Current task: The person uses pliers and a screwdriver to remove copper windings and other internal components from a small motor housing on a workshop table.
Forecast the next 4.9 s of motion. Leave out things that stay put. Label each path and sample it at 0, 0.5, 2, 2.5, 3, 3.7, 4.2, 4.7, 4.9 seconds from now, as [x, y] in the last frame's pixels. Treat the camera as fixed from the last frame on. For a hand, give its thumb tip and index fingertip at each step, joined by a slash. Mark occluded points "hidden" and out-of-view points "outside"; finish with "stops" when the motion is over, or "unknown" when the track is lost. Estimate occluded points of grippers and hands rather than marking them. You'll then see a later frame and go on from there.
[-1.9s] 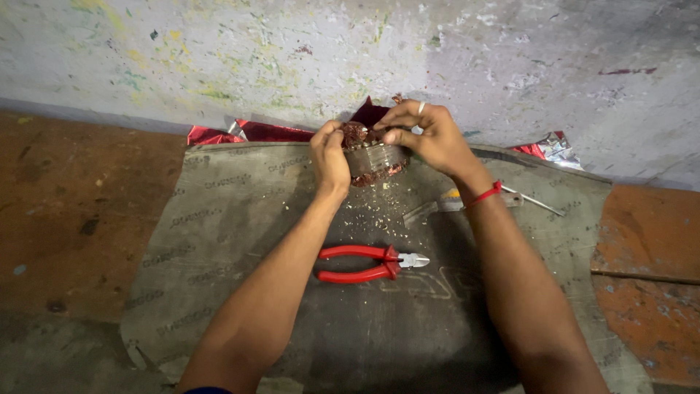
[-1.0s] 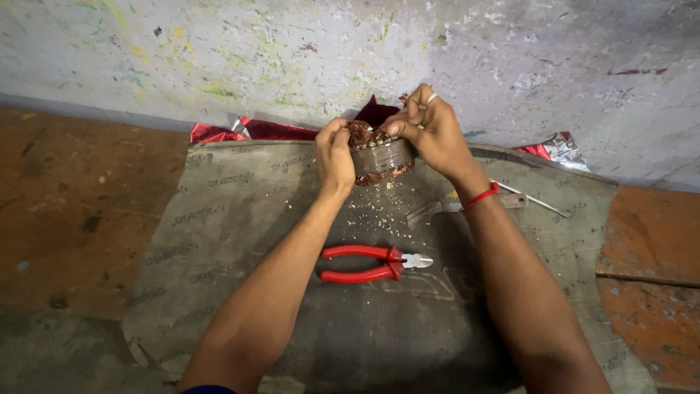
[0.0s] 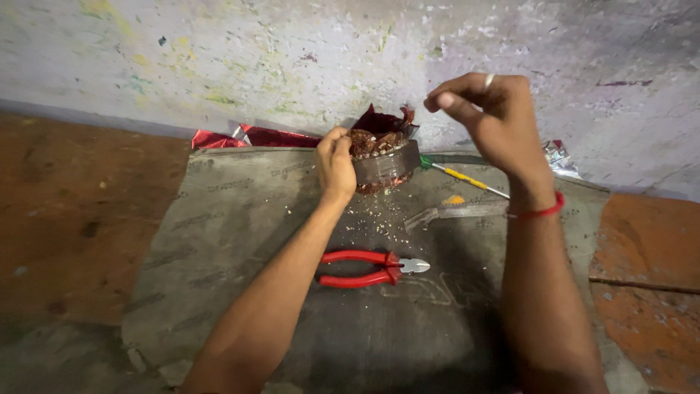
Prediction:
motor stator with copper windings: [382, 162] [384, 162] [390, 166] [398, 172] [395, 170] [402, 174] [385, 169] [391, 170] [390, 172]
red-handled cutting pliers: [373, 268] [373, 268] [450, 200] [449, 190] [449, 181] [460, 178] [475, 188] [478, 183] [473, 175]
left hand: [346, 139]/[354, 142] [348, 138]/[355, 143] [354, 142]/[360, 141] [368, 147]/[369, 148] [371, 146]/[375, 143] [381, 151]/[375, 166] [356, 139]/[350, 162] [364, 141]/[360, 162] [365, 142]/[358, 167]
right hand: [438, 97]/[433, 93] [426, 168]/[414, 168] [439, 194]/[436, 176] [440, 197]/[442, 151] [411, 190]/[438, 151] [427, 190]/[446, 158] [496, 152]/[494, 142] [492, 170]/[492, 145] [493, 174]/[502, 124]

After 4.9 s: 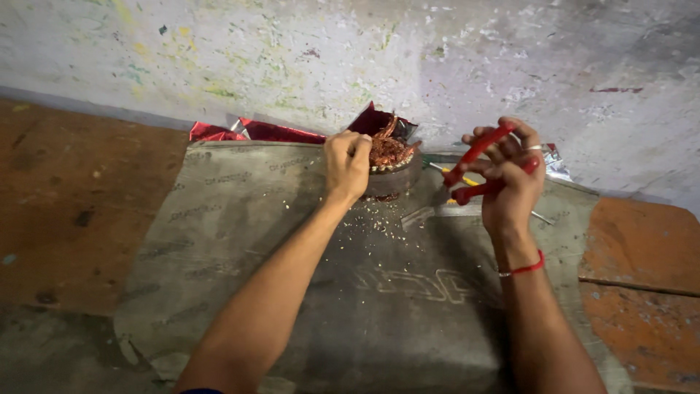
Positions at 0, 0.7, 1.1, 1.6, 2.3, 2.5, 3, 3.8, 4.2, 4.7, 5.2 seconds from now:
left hand: [366, 137]/[358, 163] [367, 141]/[360, 165] [371, 142]/[364, 166] [372, 144]/[368, 167] [375, 148]/[372, 169] [374, 149]/[373, 168] [382, 156]/[376, 173] [376, 148]/[366, 168] [372, 148]/[365, 171] [375, 151]/[365, 173] [370, 144]/[359, 167]
right hand: [495, 173]/[505, 123] [516, 170]/[530, 132] [510, 179]/[533, 151] [506, 181]/[532, 152] [500, 171]/[534, 141] [496, 173]/[533, 143] [495, 179]/[528, 148] [495, 168]/[508, 140] [493, 174]/[523, 145] [494, 178]/[520, 158] [486, 179]/[512, 146]

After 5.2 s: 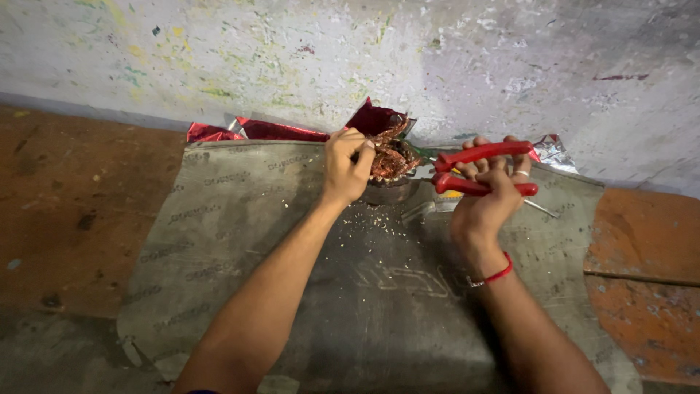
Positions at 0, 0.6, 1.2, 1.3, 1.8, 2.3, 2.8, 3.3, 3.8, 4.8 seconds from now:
left hand: [369, 141]/[358, 164] [376, 151]/[366, 172] [375, 150]/[365, 169] [370, 143]/[358, 162] [364, 141]/[356, 162] [375, 147]/[360, 167] [374, 148]/[359, 168] [373, 148]/[361, 165] [381, 154]/[385, 157] [399, 172]/[388, 169]
right hand: [486, 174]/[513, 140] [495, 174]/[509, 150] [501, 163]/[501, 146] [491, 164]/[496, 142] [491, 162]/[496, 142] [503, 156]/[498, 145] [504, 158]/[499, 148] [503, 159]/[498, 148] [504, 160]/[498, 153] [496, 159]/[506, 138]

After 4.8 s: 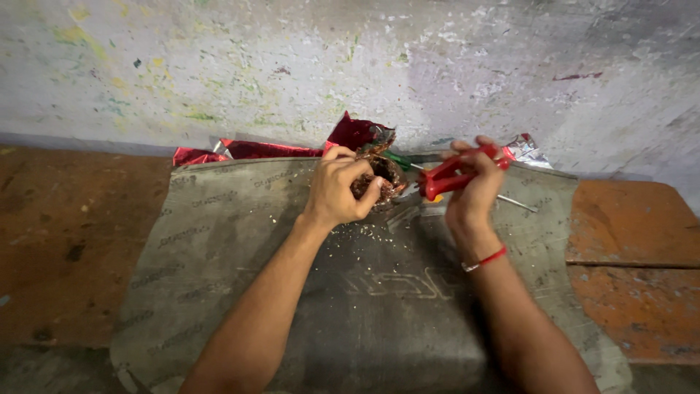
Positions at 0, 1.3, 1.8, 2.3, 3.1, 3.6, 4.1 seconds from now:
left hand: [379, 180]/[368, 178] [369, 157]/[362, 167] [376, 164]/[366, 173] [375, 162]/[367, 171] [363, 146]/[357, 162] [364, 150]/[362, 161] [374, 161]/[364, 172]
right hand: [472, 160]/[480, 140] [469, 169]/[499, 135] [481, 166]/[496, 150] [488, 158]/[491, 146] [486, 161]/[491, 131] [479, 165]/[491, 143] [485, 153]/[486, 138]

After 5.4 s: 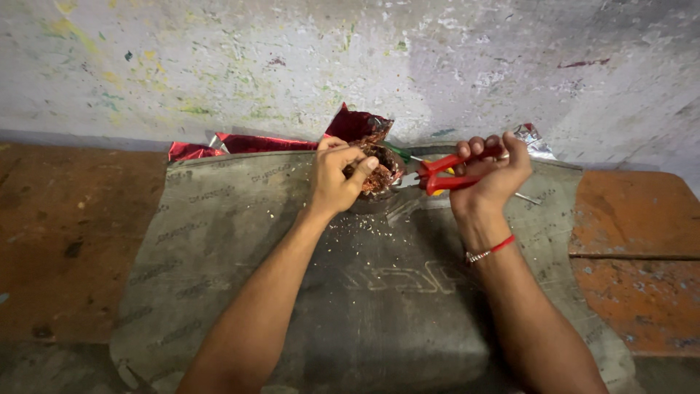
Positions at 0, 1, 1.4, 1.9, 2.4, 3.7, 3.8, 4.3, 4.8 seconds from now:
motor stator with copper windings: [375, 180] [373, 179] [370, 178] [370, 180] [368, 175] [359, 171] stops
red-handled cutting pliers: [444, 172] [443, 170] [442, 175] [441, 176] [439, 161] [408, 181] [408, 181] [403, 183] [411, 180]
left hand: [376, 161]/[366, 168] [374, 160]/[365, 168] [369, 153]/[358, 164] [373, 158]/[364, 165] [363, 148]/[352, 159] [349, 132]/[338, 159] stops
right hand: [510, 135]/[494, 148] [490, 154]/[493, 133] [490, 165]/[494, 144] [499, 144]/[491, 151] [484, 142]/[494, 107] [376, 194]/[391, 145] [376, 196]/[394, 142] [373, 195]/[390, 147] [395, 193]/[402, 148]

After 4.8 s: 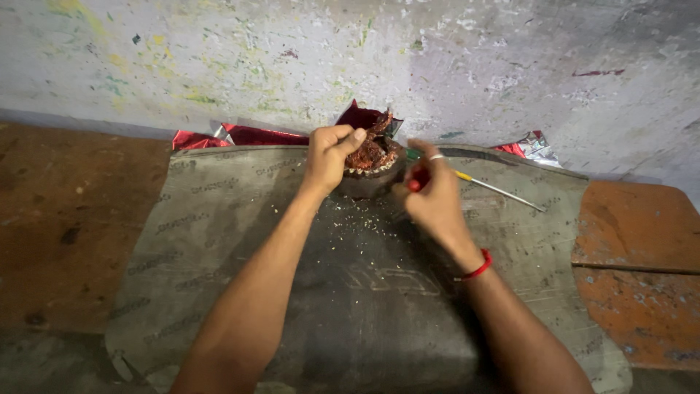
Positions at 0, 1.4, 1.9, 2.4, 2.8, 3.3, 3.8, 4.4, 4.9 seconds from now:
red-handled cutting pliers: [419, 180] [446, 151] [447, 156] [445, 158] [443, 153] [447, 159] [445, 158] [447, 171] [447, 172]
left hand: [361, 129]/[346, 157] [360, 126]/[351, 151] [366, 129]/[356, 154] [363, 128]/[353, 152] [357, 123]/[355, 148] [366, 130]/[361, 151] [364, 128]/[357, 152] [373, 140]/[364, 158] [375, 145]/[365, 159]
right hand: [402, 191]/[411, 148] [482, 153]/[494, 121] [475, 159]/[499, 125] [470, 140]/[495, 123] [507, 128]/[481, 132] [504, 134]/[490, 131] [492, 147]/[489, 124] [486, 160]/[496, 148] [491, 154]/[485, 144]

